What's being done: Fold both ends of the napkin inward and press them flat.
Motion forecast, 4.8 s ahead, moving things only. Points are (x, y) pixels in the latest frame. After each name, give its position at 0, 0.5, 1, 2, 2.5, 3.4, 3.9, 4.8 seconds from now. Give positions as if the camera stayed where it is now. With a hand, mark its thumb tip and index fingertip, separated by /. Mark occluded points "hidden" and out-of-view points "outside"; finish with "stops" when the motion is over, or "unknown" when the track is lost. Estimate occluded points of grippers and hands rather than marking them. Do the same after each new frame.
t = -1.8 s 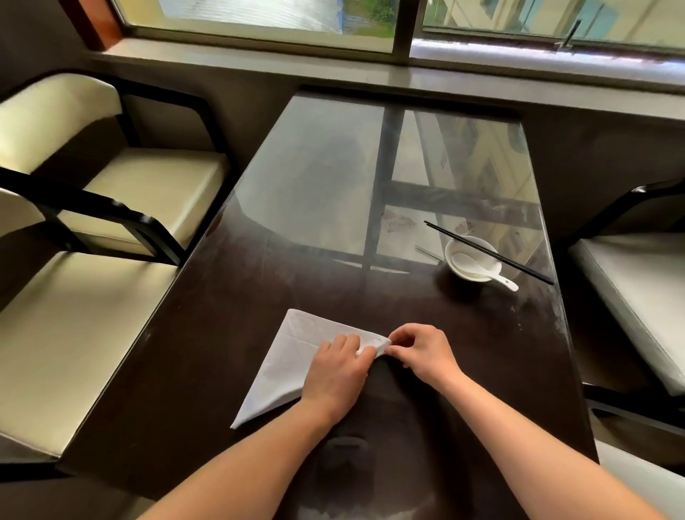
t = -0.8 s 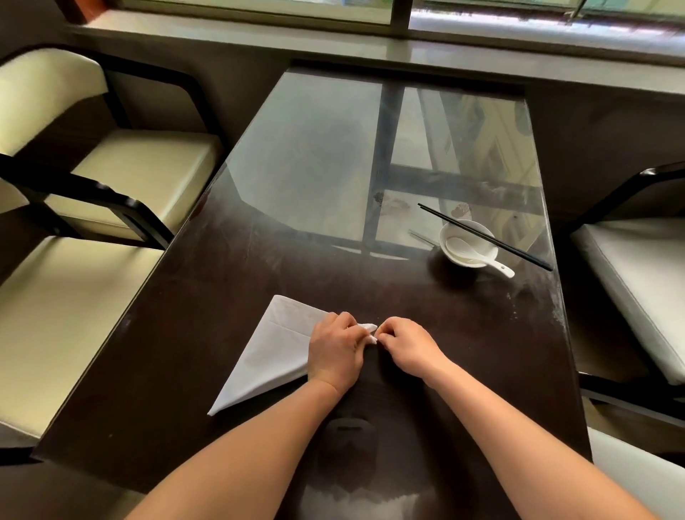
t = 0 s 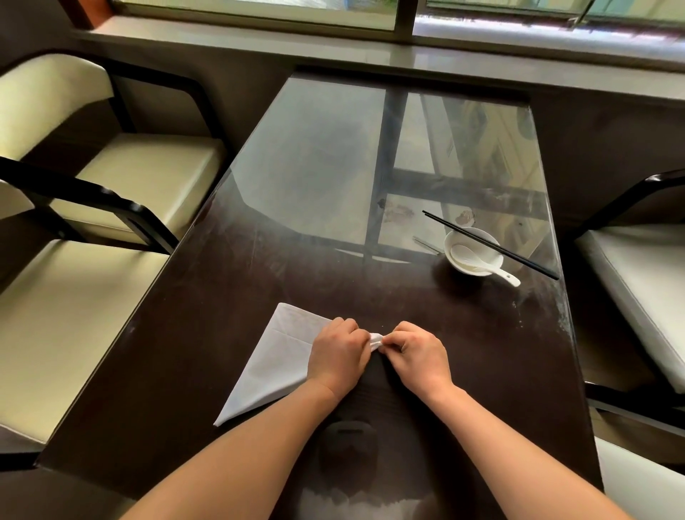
white cloth napkin: (291, 355) (289, 355) (304, 359) (303, 363) (302, 366) (321, 370) stops
left hand: (368, 344)/(362, 351) (348, 363)/(347, 361) (217, 391)/(227, 399) (210, 417)/(216, 419) (226, 408)/(220, 405) (235, 375)/(231, 367) (294, 442)/(281, 383) (296, 442)/(286, 383)
right hand: (381, 343)/(379, 345) (389, 348)/(384, 346) (392, 362)/(392, 369) (396, 366)/(396, 367) (370, 355)/(389, 360) (380, 408)/(395, 414) (382, 411)/(392, 411) (283, 382)/(308, 328)

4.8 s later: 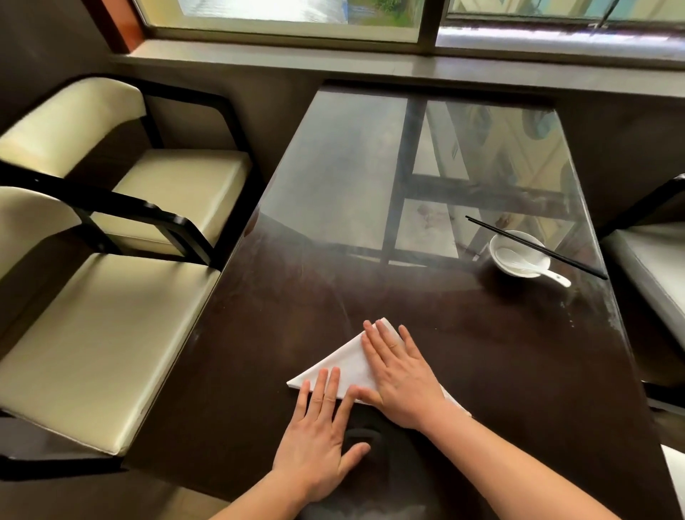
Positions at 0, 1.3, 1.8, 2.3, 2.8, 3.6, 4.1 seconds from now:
left hand: (368, 441)/(350, 384) (333, 433)/(309, 379) (332, 432)/(307, 380) (334, 433)/(307, 383) (362, 380)/(344, 338) (336, 398)/(314, 357) (339, 398)/(316, 359)
right hand: (352, 383)/(367, 331) (412, 448)/(432, 387) (327, 468)/(347, 395) (435, 470)/(457, 414) (433, 466)/(456, 413) (341, 366)/(363, 324) (356, 367)/(377, 327)

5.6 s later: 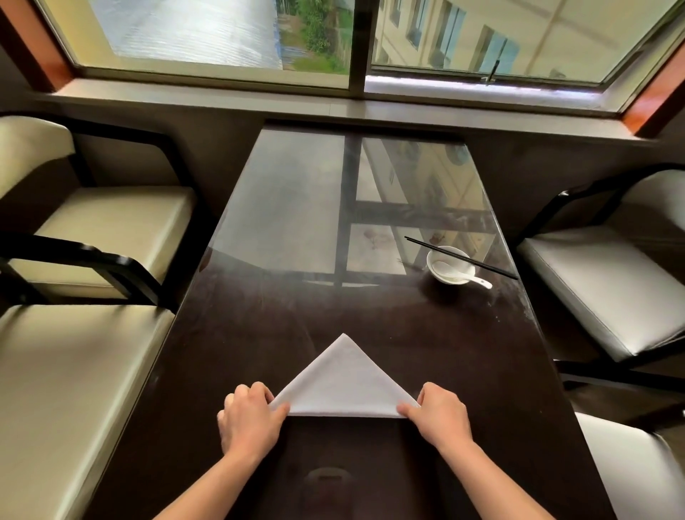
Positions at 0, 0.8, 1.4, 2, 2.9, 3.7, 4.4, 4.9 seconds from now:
white cloth napkin: (344, 386) (342, 389) (342, 383) (344, 384) (351, 378) (410, 338) (448, 325) (445, 326)
left hand: (284, 398)/(270, 404) (356, 382)/(341, 345) (275, 407)/(263, 401) (277, 401)/(277, 395) (282, 387)/(283, 383) (348, 336)/(346, 330) (395, 316)/(394, 311) (391, 320)/(400, 316)
right hand: (400, 403)/(422, 406) (398, 402)/(416, 402) (398, 402)/(419, 404) (408, 415)/(420, 414) (417, 398)/(421, 405) (488, 356)/(488, 362) (520, 339)/(517, 342) (511, 341)/(512, 347)

